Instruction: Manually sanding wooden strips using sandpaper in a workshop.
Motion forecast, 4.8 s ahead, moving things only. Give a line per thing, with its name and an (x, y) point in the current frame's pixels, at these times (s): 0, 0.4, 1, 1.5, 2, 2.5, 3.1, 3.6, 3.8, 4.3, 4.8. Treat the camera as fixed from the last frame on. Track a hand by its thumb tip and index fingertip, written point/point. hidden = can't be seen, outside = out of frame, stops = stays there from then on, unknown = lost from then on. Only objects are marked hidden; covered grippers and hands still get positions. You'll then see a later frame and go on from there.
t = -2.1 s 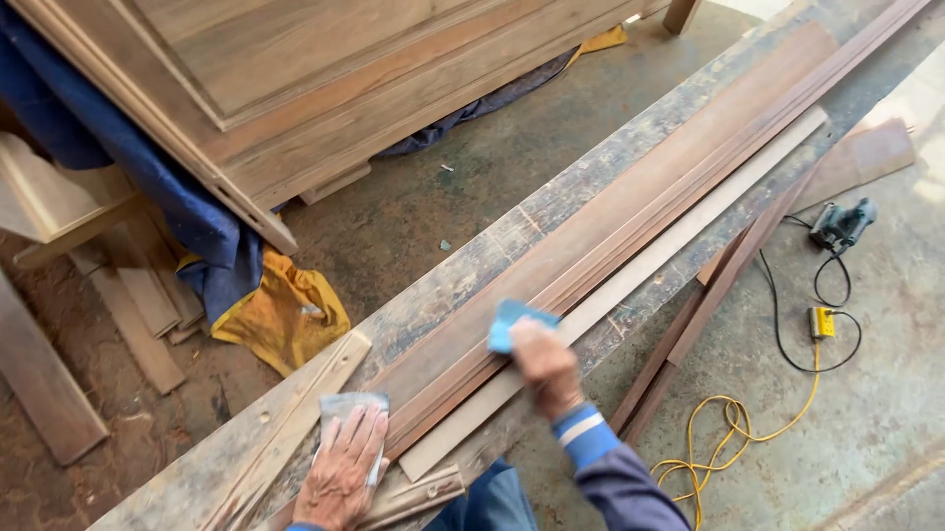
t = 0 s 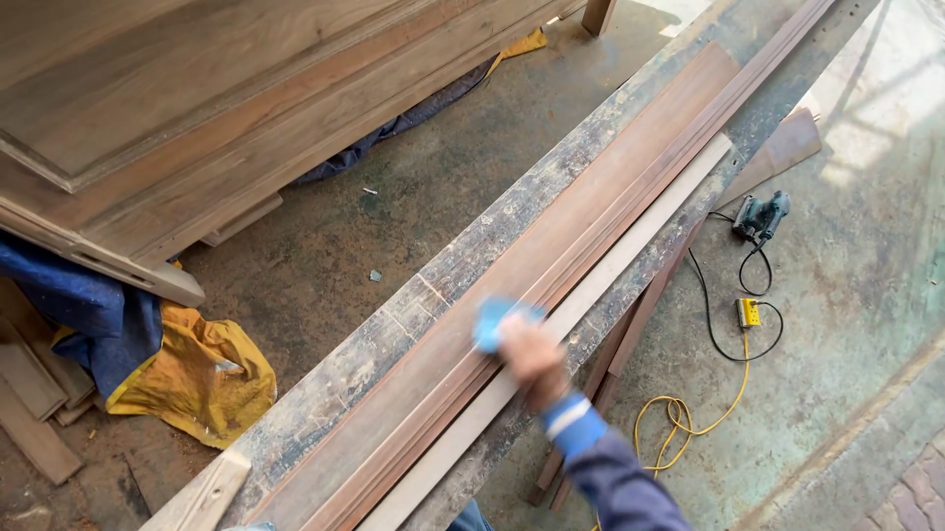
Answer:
blue folded sandpaper: (505, 324) (453, 401) (429, 372) (428, 371) (481, 314) (403, 413) outside outside (463, 352) (484, 318) (478, 326)
long reddish grooved wooden strip: hidden (558, 273) (478, 322) (443, 346) (525, 273) (504, 289) (472, 323) (472, 320) (471, 316) (489, 308) (490, 305)
right hand: (498, 331)/(496, 326) (467, 411)/(459, 389) (435, 391)/(426, 376) (426, 402)/(419, 390) (466, 345)/(463, 345) (410, 433)/(394, 420) outside/(309, 528) outside/(330, 520) (453, 394)/(439, 381) (470, 346)/(467, 334) (458, 359)/(455, 351)

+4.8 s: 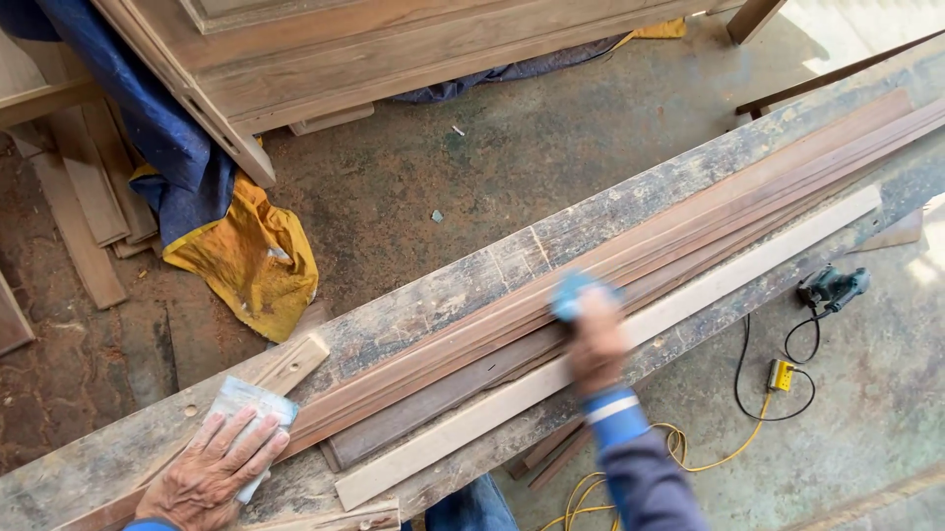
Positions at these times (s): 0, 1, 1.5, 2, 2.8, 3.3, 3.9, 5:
blue folded sandpaper: (583, 298) (444, 371) (374, 412) (354, 407) (389, 397) (341, 409) (260, 457) (435, 366)
whitish worn sandpaper: (248, 425) (256, 424) (117, 454) (112, 452) stops
long reddish grooved wooden strip: (588, 282) (583, 288) (533, 315) (501, 331) (513, 329) (520, 333) (523, 332) (537, 317)
left hand: (252, 476)/(280, 434) (254, 477)/(290, 428) (151, 486)/(145, 440) (146, 491)/(150, 443) (144, 488)/(147, 440) (147, 487)/(150, 439) (143, 489)/(145, 440) (143, 486)/(140, 439)
right hand: (552, 323)/(550, 314) (457, 391)/(446, 367) (366, 442)/(351, 425) (337, 437)/(329, 425) (368, 424)/(358, 412) (326, 439)/(322, 424) (284, 463)/(275, 448) (439, 391)/(423, 376)

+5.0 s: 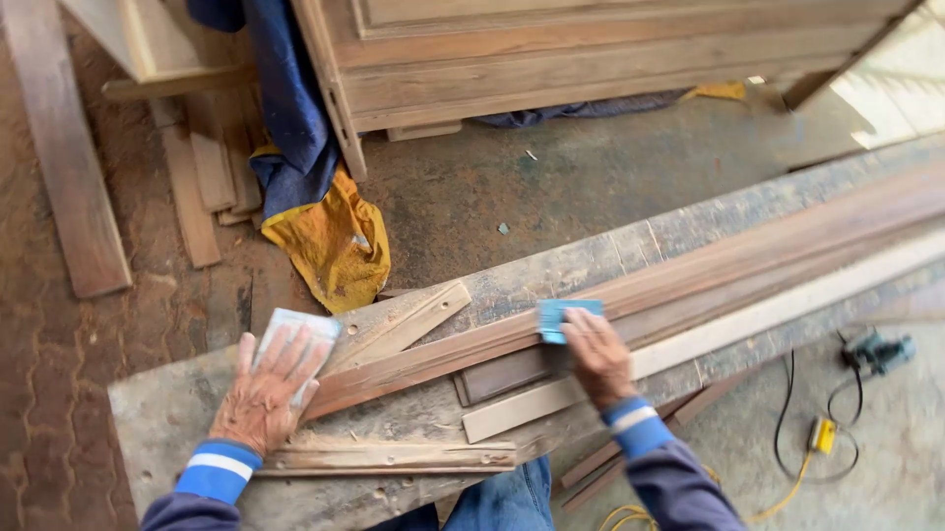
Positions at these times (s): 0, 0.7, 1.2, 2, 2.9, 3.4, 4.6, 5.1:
blue folded sandpaper: (569, 320) (508, 332) (490, 334) (507, 340) (510, 348) (449, 380) (529, 351) (538, 337)
whitish worn sandpaper: (297, 344) (338, 338) (335, 337) (334, 339) (250, 352) (252, 353) (252, 347) (254, 345)
long reddish grooved wooden strip: (679, 280) (660, 291) (652, 285) (636, 296) (620, 291) (629, 286) (644, 280) (656, 273)
left hand: (315, 381)/(322, 339) (385, 332)/(355, 310) (384, 331)/(352, 309) (384, 331)/(351, 309) (305, 353)/(277, 327) stops
right hand: (569, 343)/(558, 327) (537, 355)/(508, 343) (522, 352)/(493, 340) (528, 357)/(500, 344) (524, 367)/(498, 359) (476, 391)/(451, 383) (539, 365)/(524, 361) (547, 355)/(526, 348)

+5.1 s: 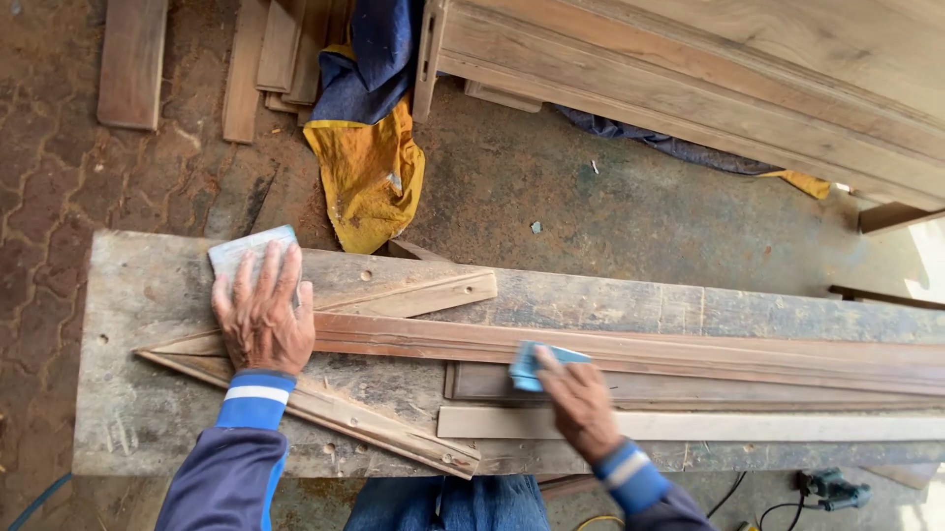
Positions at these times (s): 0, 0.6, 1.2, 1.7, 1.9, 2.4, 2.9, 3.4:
blue folded sandpaper: (545, 366) (416, 343) (440, 342) (559, 336) (519, 351) (505, 355) (553, 364) (585, 346)
right hand: (546, 387)/(529, 372) (432, 371)/(409, 351) (469, 354)/(459, 340) (561, 365)/(562, 339) (543, 368)/(541, 347) (524, 372)/(523, 351) (573, 380)/(576, 357) (613, 369)/(618, 343)

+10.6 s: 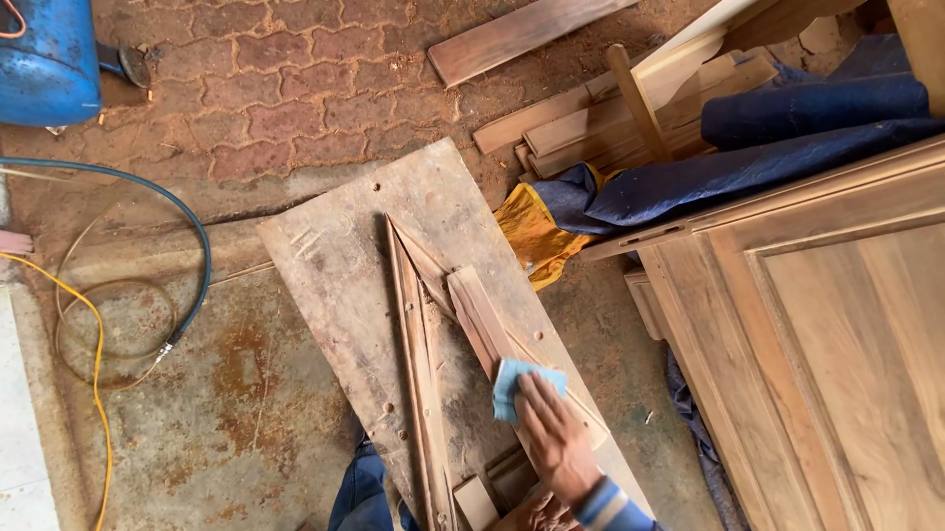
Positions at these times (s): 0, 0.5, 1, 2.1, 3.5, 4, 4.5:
blue folded sandpaper: (526, 389) (519, 407) (515, 366) (512, 405) (457, 270) (461, 275) (539, 374)
long reddish grooved wooden strip: hidden hidden (482, 330) (491, 342) hidden hidden (505, 378)
right hand: (525, 413)/(520, 393) (526, 432)/(511, 411) (507, 401)/(508, 373) (521, 442)/(503, 405) (456, 308)/(455, 280) (465, 309)/(458, 283) (543, 404)/(542, 390)

